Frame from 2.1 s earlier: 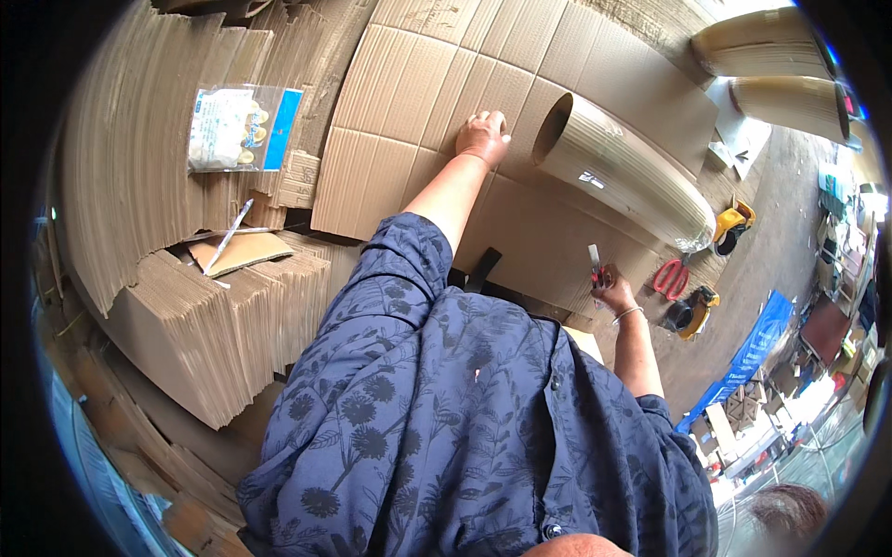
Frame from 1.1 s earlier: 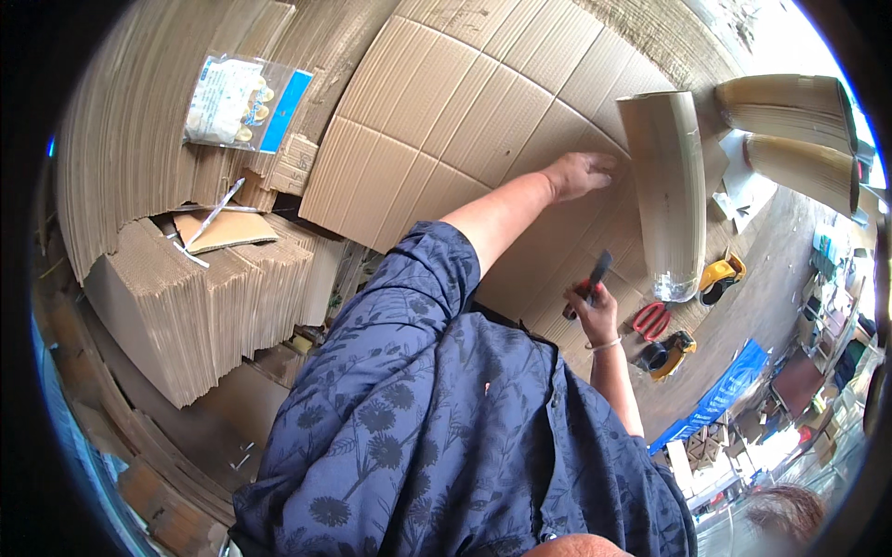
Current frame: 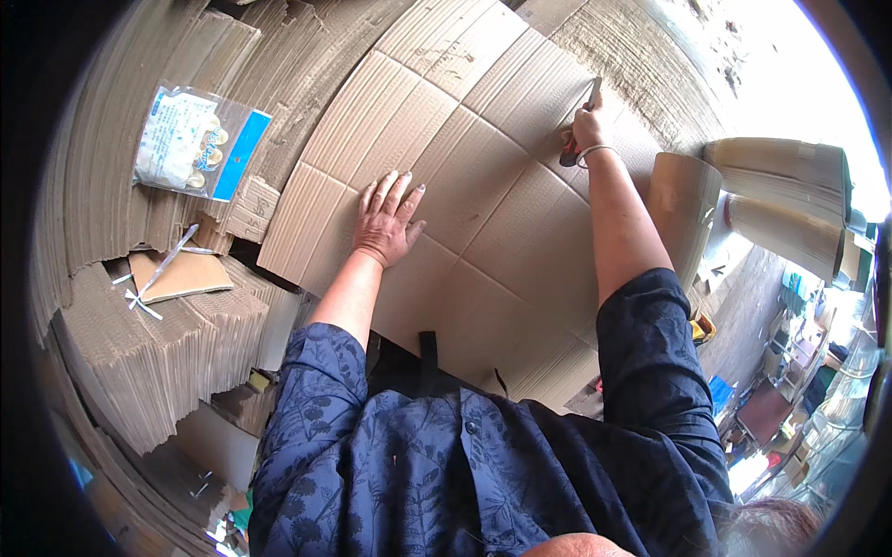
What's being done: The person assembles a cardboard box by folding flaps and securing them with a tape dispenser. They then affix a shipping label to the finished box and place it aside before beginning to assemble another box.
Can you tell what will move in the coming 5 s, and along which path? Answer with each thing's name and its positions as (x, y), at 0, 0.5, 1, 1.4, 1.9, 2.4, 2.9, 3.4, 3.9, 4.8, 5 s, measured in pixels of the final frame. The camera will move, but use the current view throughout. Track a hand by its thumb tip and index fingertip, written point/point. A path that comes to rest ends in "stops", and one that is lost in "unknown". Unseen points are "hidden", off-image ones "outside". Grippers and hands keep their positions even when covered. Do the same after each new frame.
red and black utility knife: (580, 128) (585, 128) (590, 135) (582, 160) (552, 201) (522, 235) (486, 280) (451, 316) (421, 347) (433, 390) (489, 332)
left hand: (421, 223)/(422, 187) (422, 225)/(424, 188) (432, 223)/(430, 187) (436, 222)/(434, 188) (439, 221)/(436, 185) (442, 218)/(439, 183) (441, 216)/(439, 182) (441, 214)/(439, 181) (434, 215)/(430, 178) (397, 272)/(399, 270) (373, 312)/(375, 313)
right hand: (580, 113)/(587, 94) (580, 103)/(583, 100) (585, 118)/(584, 116) (574, 140)/(574, 128) (547, 183)/(548, 171) (515, 219)/(524, 198) (482, 269)/(502, 237) (442, 319)/(469, 287) (412, 352)/(439, 323) (418, 403)/(452, 382) (465, 338)/(504, 324)

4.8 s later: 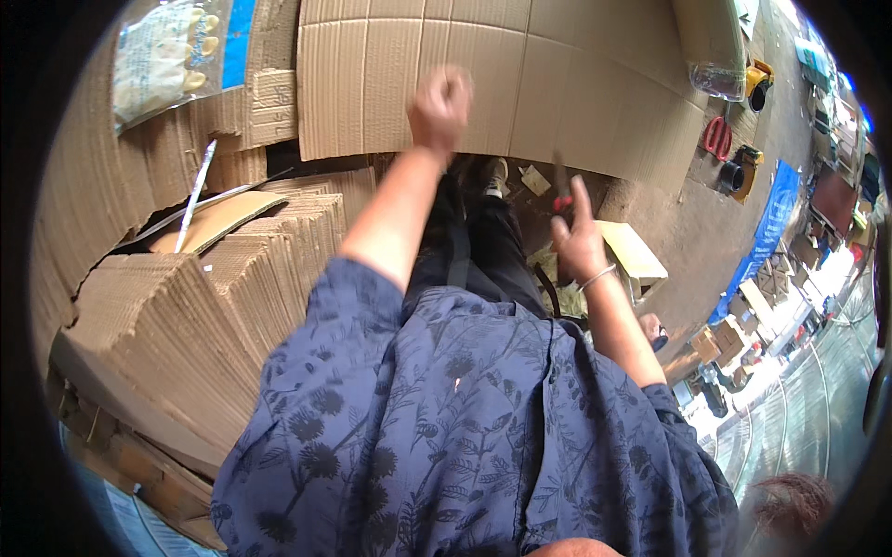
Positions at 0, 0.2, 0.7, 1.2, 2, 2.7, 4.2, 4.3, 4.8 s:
red and black utility knife: (563, 198) (586, 113) (583, 89) (584, 85) (556, 77) (583, 72) (602, 47) (601, 45) (588, 46)
flat rectangular cardboard piece: hidden hidden (399, 20) outside outside hidden outside outside hidden
left hand: (464, 82)/(464, 82) (457, 147)/(457, 154) (426, 124)/(433, 118) (371, 85)/(390, 72) outside unknown
right hand: (555, 222)/(578, 179) (566, 129)/(594, 100) (561, 108)/(592, 79) (558, 102)/(589, 73) (538, 93)/(564, 62) (563, 76)/(578, 56) (574, 62)/(606, 41) (573, 60)/(605, 39) (565, 60)/(593, 34)

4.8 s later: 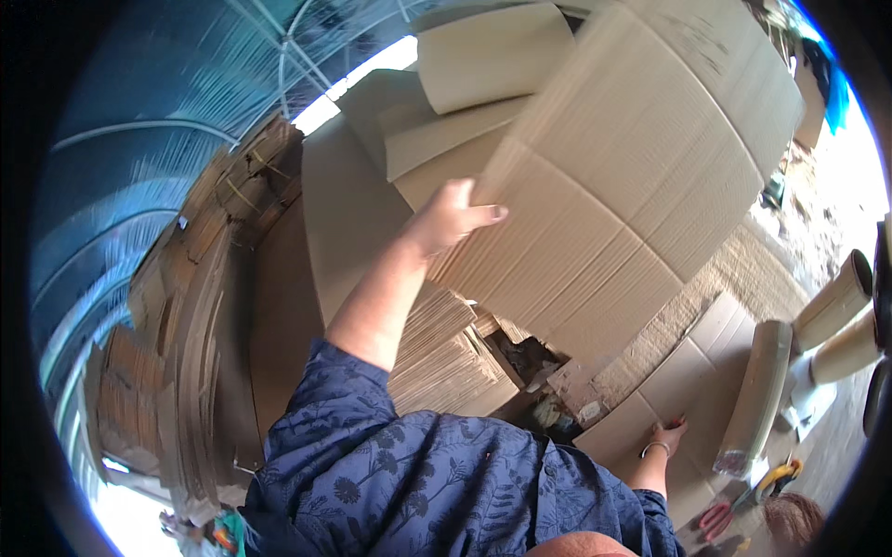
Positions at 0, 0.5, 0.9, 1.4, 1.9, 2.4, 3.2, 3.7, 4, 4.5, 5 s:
cardboard tube with taped end: (754, 395) (754, 395) (754, 395) (754, 395) (736, 411) (730, 418) (726, 405) (719, 406) (716, 404) (718, 402) (710, 389)
red and black utility knife: (675, 423) (672, 459) (704, 520) (751, 517) (762, 511) stops
large creased cardboard sheet: (683, 404) (683, 404) (683, 404) (683, 404) (683, 404) (676, 433) (737, 392) (724, 391) (721, 399) (725, 389) (722, 399)
flat rectangular cardboard piece: (627, 174) (393, 185) (394, 216) (425, 226) stops
left hand: (504, 209)/(504, 186) (347, 245)/(346, 239) (328, 246)/(296, 236) (713, 431)/(755, 428) (725, 445)/(759, 411) (719, 447)/(756, 412) (743, 439)/(743, 414) (724, 446)/(722, 438) (733, 451)/(730, 437) (726, 446)/(725, 438) (725, 439)/(730, 433)
right hand: (656, 427)/(685, 419) (675, 440)/(691, 434) (700, 510)/(718, 514) (738, 516)/(755, 516) (708, 512)/(727, 504) (622, 503)/(633, 484) (725, 468)/(754, 425) (761, 408)/(766, 389) (761, 366)/(781, 342) (769, 349)/(783, 342) (729, 457)/(752, 415)

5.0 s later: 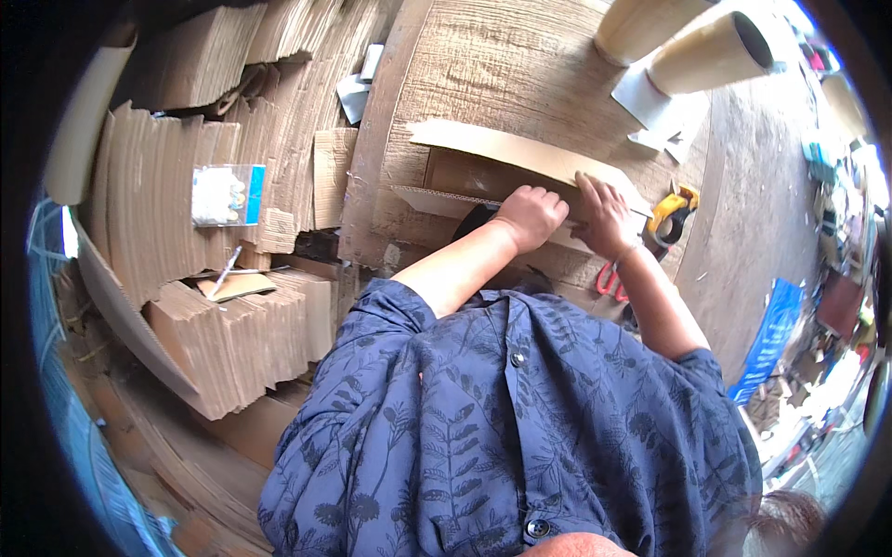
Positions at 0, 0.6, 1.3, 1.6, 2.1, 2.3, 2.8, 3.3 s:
cardboard tube with taped end: (488, 181) hidden hidden (612, 200) (608, 198) (605, 207) (609, 204) hidden
large creased cardboard sheet: (523, 174) (518, 197) (523, 215) (524, 207) (528, 208) (528, 210) (532, 213) (539, 211)
left hand: (554, 218)/(558, 208) (471, 217)/(474, 187) (540, 202)/(560, 169) (542, 203)/(567, 172) (548, 206)/(568, 172) (551, 207)/(569, 172) (560, 204)/(559, 175) (569, 203)/(570, 178)
right hand: (577, 231)/(578, 177) (543, 219)/(540, 200) (582, 208)/(586, 190) (597, 206)/(614, 190) (611, 200)/(611, 183) (615, 197)/(604, 180) (659, 212)/(676, 222) (650, 206)/(677, 211)

